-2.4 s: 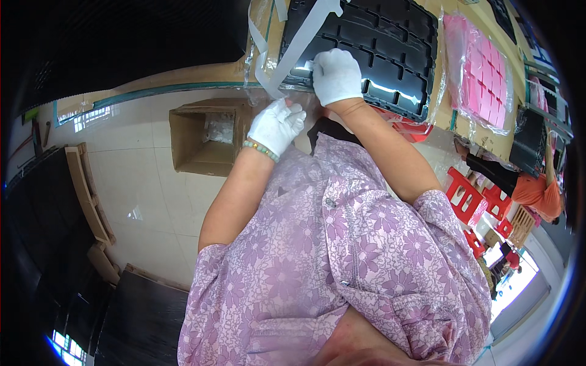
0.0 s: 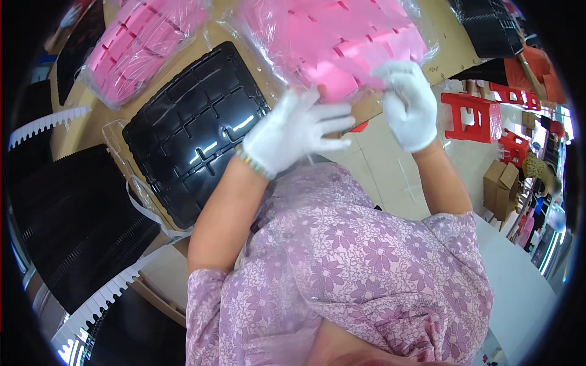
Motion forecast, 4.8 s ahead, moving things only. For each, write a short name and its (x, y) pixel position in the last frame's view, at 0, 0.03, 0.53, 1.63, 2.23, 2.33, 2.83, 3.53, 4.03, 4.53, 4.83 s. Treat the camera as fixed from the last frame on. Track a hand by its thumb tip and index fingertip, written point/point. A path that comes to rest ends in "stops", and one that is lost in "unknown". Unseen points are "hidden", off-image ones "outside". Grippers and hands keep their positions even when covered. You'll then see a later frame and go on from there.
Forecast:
pink slotted foam sheet: (353, 46) (351, 46) (289, 116) (203, 135) (206, 135) (209, 132) (211, 134) (208, 138) (201, 142) stops
left hand: (285, 85)/(331, 95) (291, 76)/(335, 86) (223, 100)/(220, 88) (155, 135)/(148, 125) (140, 135)/(137, 132) (145, 134)/(141, 129) (146, 129)/(141, 123) (144, 137)/(137, 131) (167, 152)/(160, 144) (156, 151)/(149, 143) (159, 160)/(153, 152)
right hand: (389, 87)/(385, 85) (392, 94)/(387, 92) (289, 192)/(280, 191) (205, 205)/(205, 202) (231, 78)/(234, 54) (235, 81)/(238, 55) (254, 86)/(258, 63) (256, 87)/(258, 67) (202, 106)/(200, 88) (234, 49)/(237, 49) (228, 48)/(235, 47)

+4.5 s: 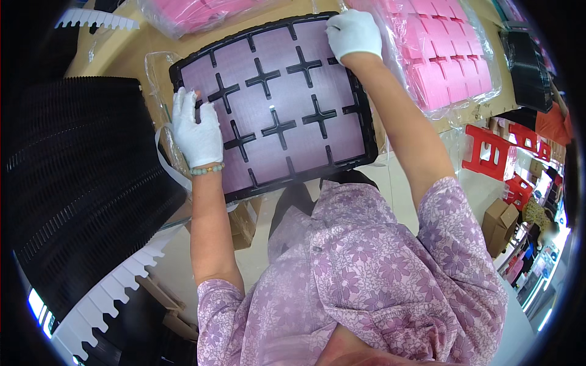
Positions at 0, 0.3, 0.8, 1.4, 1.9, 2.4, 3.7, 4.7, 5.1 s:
clear plastic wrap strip: (383, 112) (383, 112) (383, 112) (383, 112) (383, 112) hidden (386, 116) (389, 112) (394, 99)
left hand: (205, 104)/(198, 93) (207, 116)/(200, 104) (207, 121)/(200, 110) (217, 114)/(212, 100) (238, 84)/(199, 61) (255, 170)/(228, 132) (282, 201)/(279, 175) (331, 181)/(337, 168) (335, 174)/(336, 163)
right hand: (332, 24)/(332, 25) (324, 21)/(328, 23) (327, 20)/(330, 21) (300, 60)/(304, 41) (298, 44)/(307, 17) (329, 105)/(322, 77) (377, 133)/(375, 126) (372, 136)/(369, 142) (377, 129)/(372, 134)

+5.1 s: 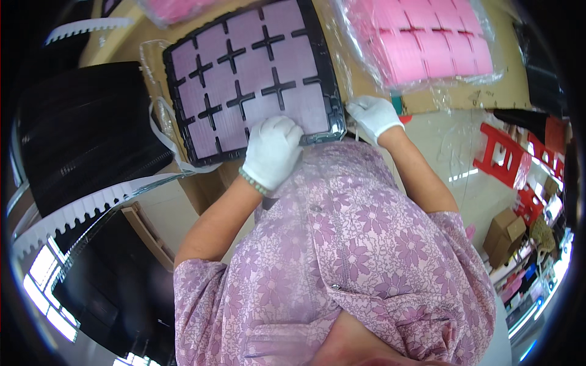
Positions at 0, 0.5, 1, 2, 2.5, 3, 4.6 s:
black plastic tray: (240, 80) (77, 127) (105, 290) (60, 166) (57, 182) (48, 196) (48, 196)
clear plastic wrap strip: (342, 69) (357, 92) (323, 21) (211, 107) (211, 107) (211, 107) (245, 178)
clear plastic wrap strip: (152, 82) (152, 82) (152, 82) (152, 82) (171, 85) (199, 104) (228, 187)
left hand: (297, 145)/(295, 133) (37, 234)/(25, 218) outside (58, 228)/(58, 233) (52, 225)/(49, 224) (79, 245)/(77, 240) (278, 223)/(262, 210)
right hand: (349, 104)/(348, 110) (350, 77)/(342, 75) (317, 55)/(317, 54) (193, 76)/(194, 71) (179, 114)/(175, 113) (233, 113)/(235, 113) (298, 174)/(287, 166)

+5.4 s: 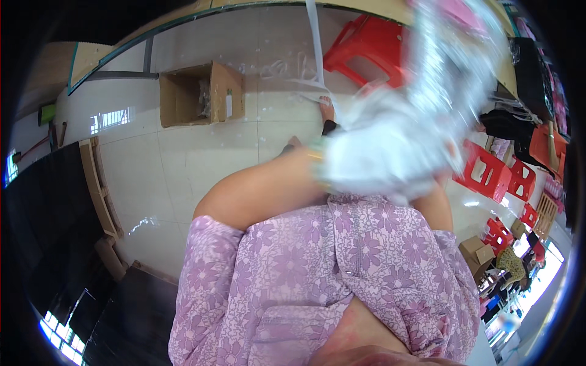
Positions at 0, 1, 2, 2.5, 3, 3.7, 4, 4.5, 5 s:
white strap: (316, 46) outside (191, 49) (136, 175) (161, 126) (151, 132) (175, 77) (167, 115) (201, 150)
clear plastic wrap strip: (444, 73) outside hidden (42, 210) (114, 136) (40, 177) (219, 136) (204, 134) (202, 144)
clear plastic wrap strip: (440, 82) outside (90, 22) (44, 232) (120, 150) (37, 193) (222, 149) (210, 140) (206, 150)
left hand: (402, 175)/(417, 165) outside (99, 24)/(112, 31) (39, 248)/(42, 253) (143, 150)/(134, 133) (74, 152)/(71, 143) (191, 147)/(187, 142) (188, 142)/(183, 142) (189, 134)/(178, 133)
right hand: (422, 102)/(388, 88) outside (236, 97)/(207, 77) (202, 161)/(189, 153) (154, 125)/(153, 128) (245, 132)/(238, 139) (174, 32)/(174, 38) (162, 107)/(160, 101) (161, 130)/(158, 128)

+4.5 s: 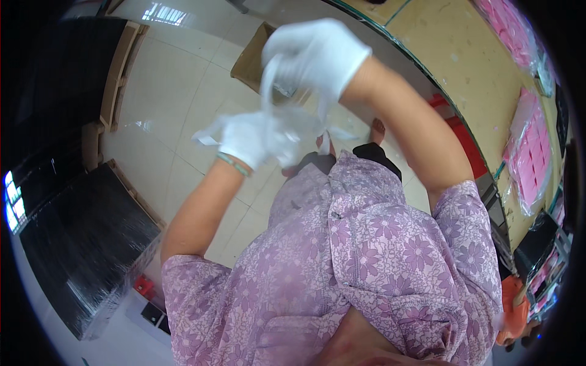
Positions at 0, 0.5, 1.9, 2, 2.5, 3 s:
white strap: (268, 91) (274, 149) (293, 52) (296, 55) (276, 61) hidden
clear plastic wrap strip: (288, 137) (277, 138) (287, 75) (288, 74) (278, 63) hidden
clear plastic wrap strip: (286, 142) (273, 143) (287, 78) (288, 78) (276, 66) hidden
left hand: (265, 127)/(258, 120) (269, 118)/(258, 104) (284, 81)/(273, 77) (284, 81)/(274, 78) (277, 62)/(262, 63) (233, 76)/(253, 70)
right hand: (281, 93)/(279, 81) (258, 109)/(252, 100) (322, 88)/(320, 89) (320, 88)/(318, 89) (314, 88)/(313, 89) (265, 61)/(270, 62)

